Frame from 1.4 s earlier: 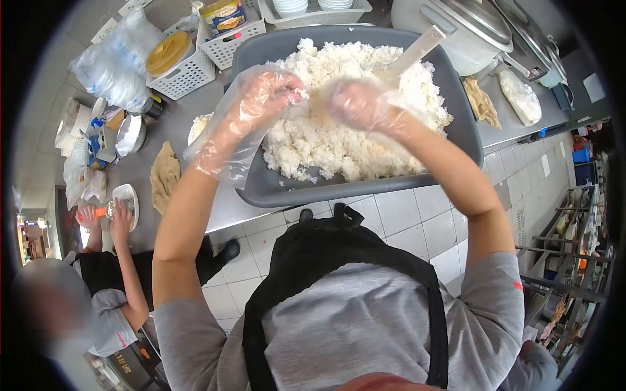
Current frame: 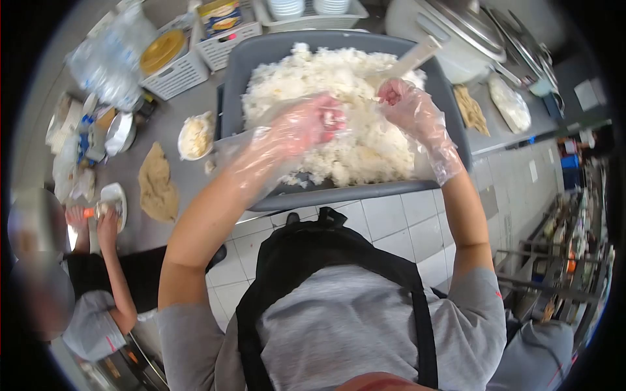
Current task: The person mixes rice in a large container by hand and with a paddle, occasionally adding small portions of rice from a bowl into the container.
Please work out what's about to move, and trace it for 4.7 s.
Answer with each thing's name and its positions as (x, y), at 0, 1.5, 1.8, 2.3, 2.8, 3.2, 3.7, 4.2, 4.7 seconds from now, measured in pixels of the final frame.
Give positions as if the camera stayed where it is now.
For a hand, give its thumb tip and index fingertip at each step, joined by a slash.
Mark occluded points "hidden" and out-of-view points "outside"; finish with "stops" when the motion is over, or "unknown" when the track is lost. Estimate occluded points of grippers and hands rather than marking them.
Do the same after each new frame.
cream plastic rice paddle: (403, 65) (353, 127) (423, 144) (423, 121) (423, 95) (395, 107) (399, 44) (401, 97) (331, 70)
heap of cooked white rice: (335, 115) (357, 118) (340, 122) (334, 106) (338, 118) (332, 117) (338, 116) (333, 107) (324, 110)
left hand: (330, 93)/(341, 105) (237, 137)/(242, 105) (243, 136)/(241, 105) (338, 175)/(366, 158) (277, 114)/(287, 96) (303, 124)/(295, 73) (289, 107)/(285, 79) (285, 90)/(265, 57) (297, 98)/(272, 45)
right hand: (385, 103)/(383, 96) (345, 118)/(360, 116) (436, 150)/(442, 149) (369, 147)/(382, 156) (446, 91)/(448, 98) (394, 111)/(402, 115) (405, 38)/(411, 35) (404, 81)/(411, 80) (360, 71)/(365, 69)

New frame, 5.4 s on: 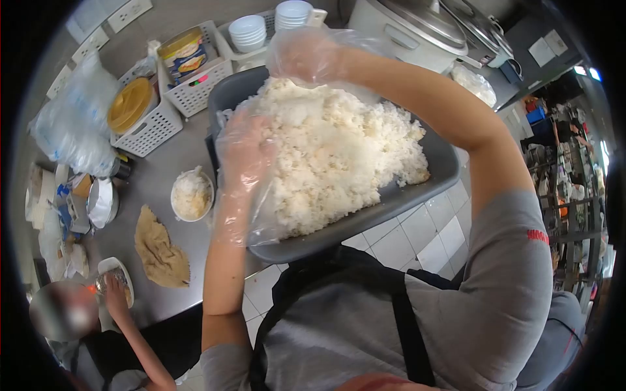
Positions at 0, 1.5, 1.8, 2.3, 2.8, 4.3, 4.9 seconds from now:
heap of cooked white rice: (333, 154) (371, 147) (366, 143) (347, 144) (359, 149) (338, 152) (338, 151)
left hand: (270, 139)/(266, 120) (399, 106)/(387, 67) (379, 156)/(367, 141) (397, 190)/(364, 158) (408, 139)/(381, 98) (265, 172)/(262, 153) (269, 170)/(266, 150)
right hand: (297, 62)/(282, 59) (415, 101)/(403, 96) (414, 147)/(413, 149) (389, 144)/(374, 156) (405, 103)/(393, 83) (404, 130)/(397, 123) (394, 130)/(390, 118)

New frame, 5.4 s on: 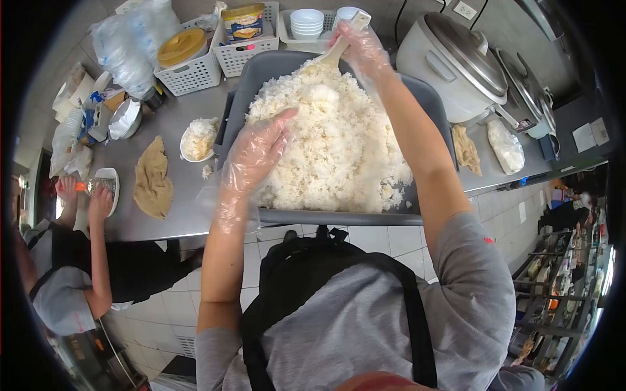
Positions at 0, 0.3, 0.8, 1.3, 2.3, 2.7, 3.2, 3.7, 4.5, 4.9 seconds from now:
cream plastic rice paddle: (335, 52) (328, 26) (381, 108) (405, 126) (364, 97) (370, 61) (414, 90) (373, 80) hidden hidden
heap of cooked white rice: (331, 139) (331, 139) (369, 150) (350, 152) (342, 152) (355, 152) (354, 152) (339, 152) (333, 149) (357, 150)
left hand: (287, 140)/(291, 123) (267, 132)/(269, 123) (244, 125)/(235, 108) (242, 127)/(220, 129) (244, 134)/(224, 134) (243, 131)/(223, 132) (243, 131)/(224, 134) (243, 132)/(223, 130) (330, 178)/(295, 148) (397, 153)/(402, 110)
right hand: (343, 20)/(335, 26) outside (382, 60)/(366, 78) (401, 108)/(399, 109) (344, 78)/(344, 82) (368, 19)/(366, 37) (415, 50)/(420, 69) (370, 53)/(379, 54) (373, 116)/(373, 116) (405, 112)/(405, 108)

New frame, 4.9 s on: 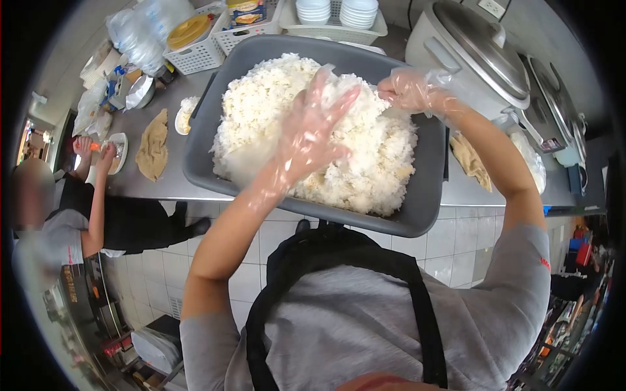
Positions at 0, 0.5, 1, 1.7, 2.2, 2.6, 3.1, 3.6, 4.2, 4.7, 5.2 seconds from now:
cream plastic rice paddle: hidden (430, 95) (426, 88) (440, 79) (413, 85) (251, 94) (268, 43) (316, 67) (249, 97) (299, 125) (399, 75)
heap of cooked white rice: (315, 135) (343, 137) (329, 134) (324, 136) (318, 141) (308, 140) (288, 132) (303, 135) (277, 145) (282, 149) (311, 139)
left hand: (352, 141)/(355, 90) (382, 92)/(381, 71) (393, 119)/(375, 100) (397, 109)/(401, 102) (346, 109)/(346, 103) (220, 121)/(211, 118) (212, 117)/(197, 109) (210, 116)/(193, 113) (208, 114)/(194, 112) (210, 113)/(194, 109) (210, 121)/(194, 108)
right hand: (384, 99)/(388, 95) (433, 73)/(447, 69) (430, 54)/(440, 68) (489, 27)/(474, 45) (499, 4)/(479, 18) (209, 78)/(213, 71) outside/(274, 4) (310, 35)/(315, 38) (234, 50)/(243, 55) (305, 51)/(305, 64) (445, 20)/(439, 32)

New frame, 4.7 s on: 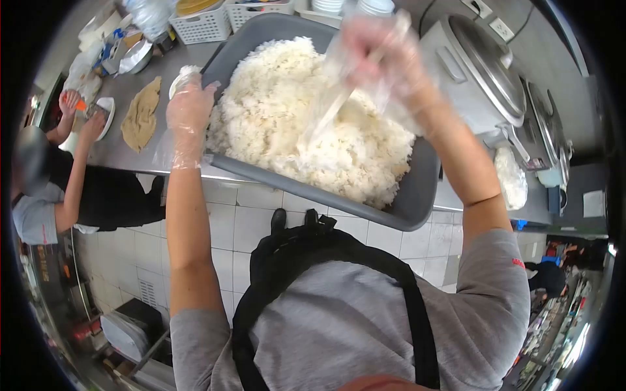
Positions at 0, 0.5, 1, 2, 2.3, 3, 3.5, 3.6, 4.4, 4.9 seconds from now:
cream plastic rice paddle: (339, 100) (422, 75) (398, 67) (398, 67) (398, 67) (398, 67) (398, 67) (398, 67) (417, 89) (391, 86)
heap of cooked white rice: (308, 122) (330, 120) (280, 91) (295, 111) (305, 111) (312, 119) (300, 116) (302, 119) (299, 110) (293, 104)
left hand: (214, 82)/(197, 76) (216, 89)/(199, 73) (219, 130)/(215, 104) (289, 80)/(265, 35) (302, 52)/(301, 27) (313, 123)/(288, 58) (314, 52)/(320, 19) (305, 46)/(312, 19) (213, 113)/(214, 103) (225, 121)/(238, 65)
right hand: (361, 31)/(349, 44) (471, 36)/(464, 46) (317, 8)/(318, 15) (282, 45)/(274, 48) (311, 47)/(309, 49) (304, 57)/(314, 59) (322, 28)/(336, 40) (316, 39)/(335, 35) (450, 92)/(448, 88) (290, 119)/(292, 124)

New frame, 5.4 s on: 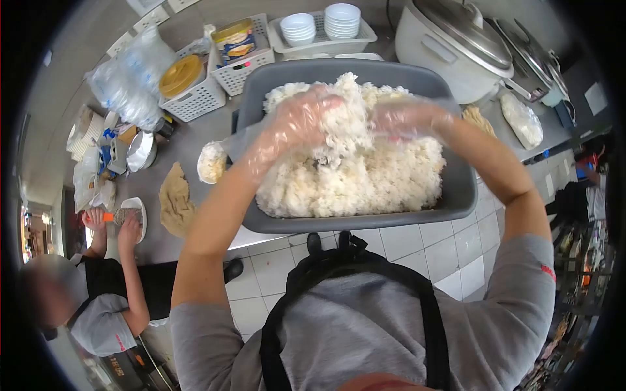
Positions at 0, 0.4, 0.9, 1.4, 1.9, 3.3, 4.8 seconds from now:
cream plastic rice paddle: (383, 109) (410, 100) (379, 182) hidden hidden hidden hidden
heap of cooked white rice: (350, 152) (359, 155) (329, 154) (336, 148) (352, 162) (334, 152) (349, 149)
left hand: (324, 134)/(338, 99) (326, 97)/(329, 68) (266, 178)/(273, 155) (288, 213)/(277, 150) (344, 123)/(348, 82) (296, 192)/(259, 126) (274, 200)/(271, 172)
right hand: (373, 118)/(369, 123) (435, 77)/(443, 78) (404, 177)/(410, 185) (334, 206)/(336, 203) (380, 130)/(372, 113) (321, 171)/(321, 160) (436, 179)/(443, 178)

